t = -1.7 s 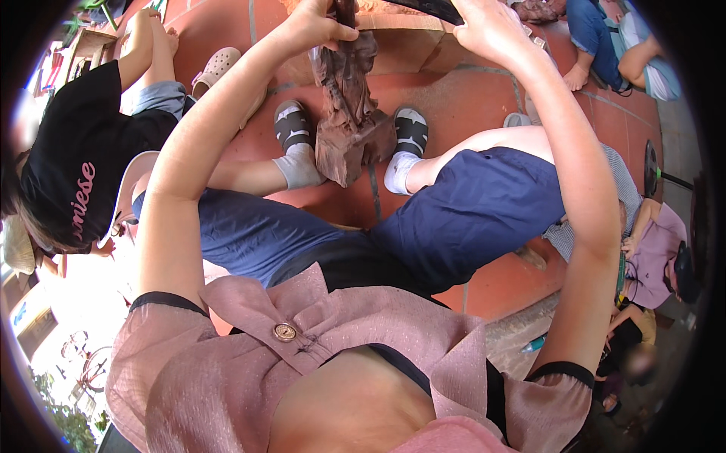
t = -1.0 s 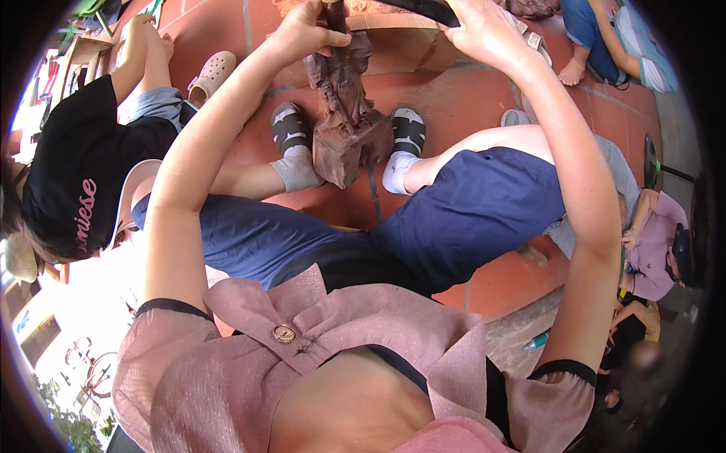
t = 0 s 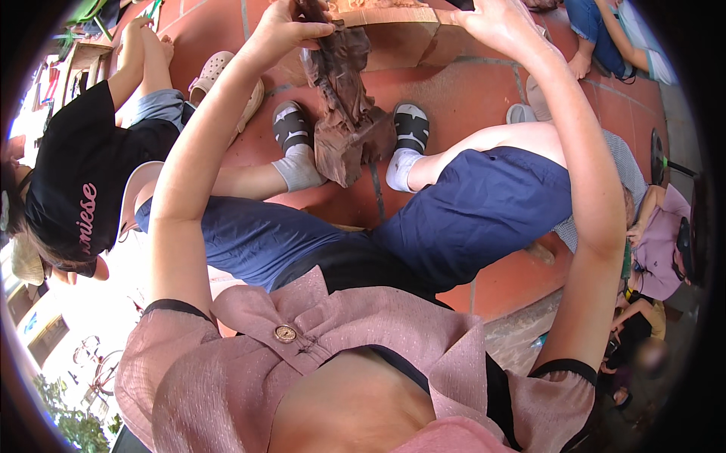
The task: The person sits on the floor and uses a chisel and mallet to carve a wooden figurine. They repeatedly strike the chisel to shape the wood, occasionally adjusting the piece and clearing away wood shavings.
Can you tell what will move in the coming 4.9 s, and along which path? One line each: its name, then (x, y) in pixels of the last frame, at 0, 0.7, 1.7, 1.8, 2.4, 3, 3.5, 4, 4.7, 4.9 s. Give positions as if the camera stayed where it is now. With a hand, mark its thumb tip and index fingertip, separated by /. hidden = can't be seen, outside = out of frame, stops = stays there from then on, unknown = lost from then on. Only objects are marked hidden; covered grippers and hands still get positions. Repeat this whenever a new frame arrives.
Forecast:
wooden-handled chisel: (311, 14) (335, 20) (306, 21) (304, 17) (308, 30) (327, 23) (328, 24) (318, 22) (322, 30) (328, 37)
long black bar mallet: (463, 3) (436, 11) (461, 12) (459, 13) (448, 15) (437, 17) (421, 15) (450, 8) (431, 13) (390, 12)
left hand: (329, 27)/(327, 10) (341, 39)/(336, 17) (322, 26)/(315, 7) (317, 16)/outside (318, 41)/(316, 25) (338, 44)/(337, 22) (339, 42)/(338, 21) (331, 39)/(328, 22) (333, 51)/(337, 25) (337, 54)/(341, 32)
right hand: outside (454, 15)/outside (444, 6)/outside (444, 5)/outside (453, 10)/outside (445, 16)/outside (448, 23)/outside outside (439, 22)/outside (449, 34)/outside

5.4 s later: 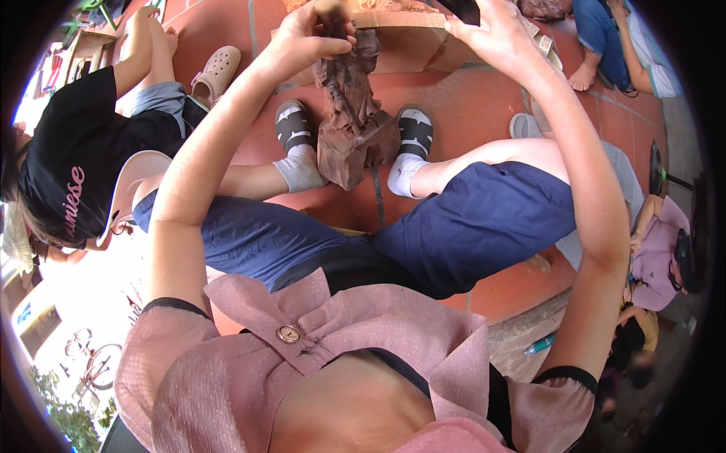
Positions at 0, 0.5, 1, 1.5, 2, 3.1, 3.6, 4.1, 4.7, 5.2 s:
wooden-handled chisel: (335, 27) (339, 33) (336, 32) (333, 30) (325, 35) (321, 22) (352, 17) (359, 46) (359, 21) (370, 26)
long black bar mallet: (461, 9) (406, 12) (430, 14) (449, 17) (468, 10) (469, 18) (497, 24) (429, 24) (468, 35) (499, 48)
left hand: (346, 48)/(347, 22) (344, 56)/(347, 31) (345, 59)/(349, 34) (343, 54)/(345, 28) (332, 53)/(335, 30) (337, 36)/(333, 13) (359, 39)/(363, 21) (366, 64)/(373, 47) (369, 32)/(369, 16) (376, 40)/(378, 22)
right hand: (455, 17)/outside (466, 36)/outside (460, 31)/outside (452, 31)/outside (444, 10)/outside (467, 21)/(465, 2) (475, 19)/(488, 8) (480, 51)/(471, 30) (498, 50)/(511, 35) (485, 52)/(494, 28)

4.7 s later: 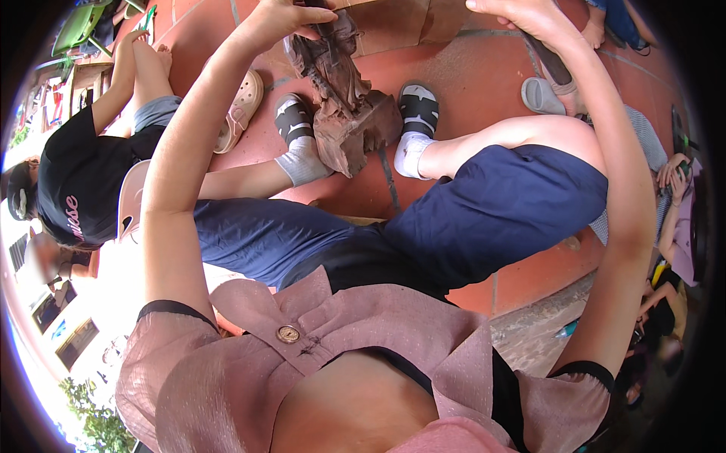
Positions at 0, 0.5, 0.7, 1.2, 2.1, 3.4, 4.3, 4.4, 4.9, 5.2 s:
wooden-handled chisel: (319, 7) (333, 8) (311, 12) (321, 8) (327, 9) (315, 24) (274, 12) (269, 7) (281, 21) (298, 18)
long black bar mallet: outside (473, 1) outside outside outside outside outside outside outside outside
left hand: (332, 15)/outside (343, 21)/(341, 3) (327, 20)/outside (334, 22)/(328, 1) (341, 29)/(337, 16) (334, 49)/(332, 34) (305, 21)/(296, 8) (297, 18)/(287, 4) (302, 30)/(293, 6) (316, 31)/(311, 12)
right hand: (469, 2)/outside (458, 8)/outside outside (455, 6)/outside (454, 4)/outside (435, 18)/outside outside outside (446, 1)/outside outside

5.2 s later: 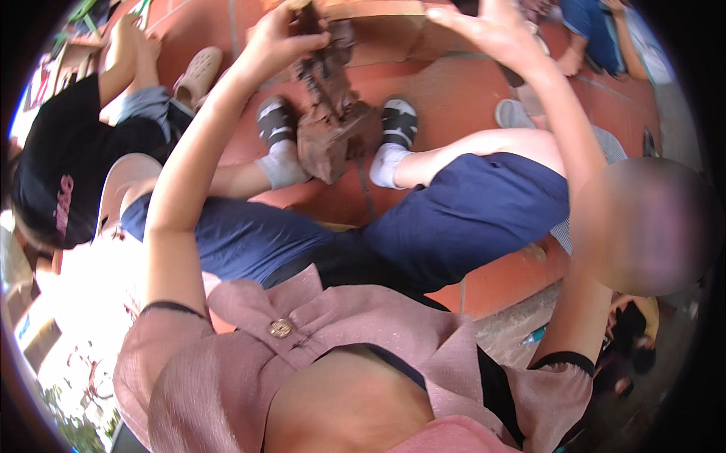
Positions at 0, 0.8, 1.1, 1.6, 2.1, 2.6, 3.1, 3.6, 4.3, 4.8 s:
wooden-handled chisel: (309, 23) (281, 32) (286, 31) (294, 26) (286, 34) (282, 44) (281, 42) (311, 45) stops
long black bar mallet: (465, 6) outside outside outside outside outside (355, 4) outside (462, 18) (380, 11)
left hand: (323, 38)/(322, 19) (287, 38)/(290, 15) (291, 38)/(293, 16) (313, 33)/(307, 21) (298, 43)/(297, 27) (287, 51)/(292, 30) (292, 52)/(294, 29) (324, 58)/(325, 36) (320, 54)/(321, 29) (327, 63)/(328, 38)
right hand: (448, 16)/outside (391, 26)/(385, 8) (390, 17)/outside outside (422, 7)/outside (385, 26)/(378, 4) (392, 25)/(383, 3) (431, 21)/outside (433, 6)/outside (432, 25)/(427, 3)

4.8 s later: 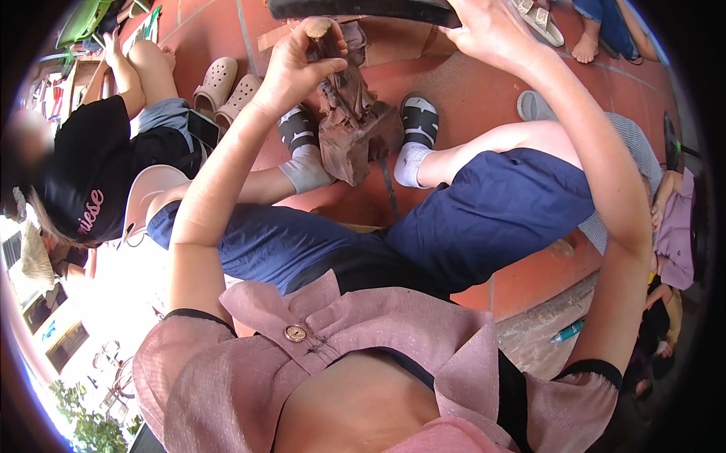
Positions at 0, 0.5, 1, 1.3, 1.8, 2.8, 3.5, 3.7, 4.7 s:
wooden-handled chisel: (327, 48) (326, 48) (319, 40) (322, 39) (324, 41) (289, 35) (312, 39) (315, 44) (265, 34)
long black bar mallet: (391, 8) (395, 11) (438, 7) (406, 7) (431, 4) (448, 6) (438, 12) (409, 11) outside
left hand: (342, 64)/(341, 38) (341, 62)/(341, 37) (340, 56)/(336, 30) (336, 62)/(335, 38) (337, 58)/(336, 34) (298, 36)/(296, 24) (331, 56)/(329, 37) (327, 58)/(326, 38) (280, 29)/(276, 15)
right hand: (446, 20)/outside (455, 24)/(446, 1) (457, 21)/outside (456, 18)/outside (455, 17)/outside (459, 16)/outside (441, 16)/outside (442, 19)/outside (460, 10)/outside

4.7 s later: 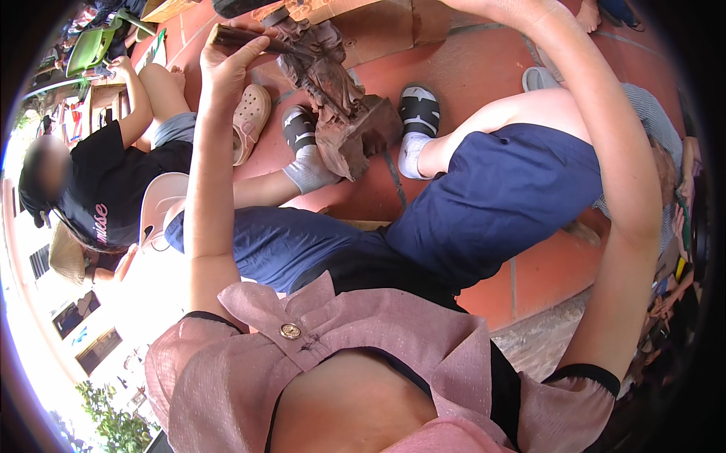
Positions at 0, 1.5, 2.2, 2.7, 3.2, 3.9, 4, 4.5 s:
wooden-handled chisel: (252, 42) (297, 38) (314, 41) (293, 37) (317, 36) (323, 35) (329, 42) (303, 35)
long black bar mallet: (244, 5) hidden outside outside outside outside outside outside
left hand: (265, 35)/(259, 23) (319, 52)/(314, 33) (330, 53)/(330, 33) (318, 49)/(316, 26) (325, 50)/(326, 30) (338, 56)/(338, 34) (342, 58)/(343, 38) (321, 52)/(316, 27)
right hand: outside outside outside outside (454, 0)/outside outside (450, 2)/outside outside

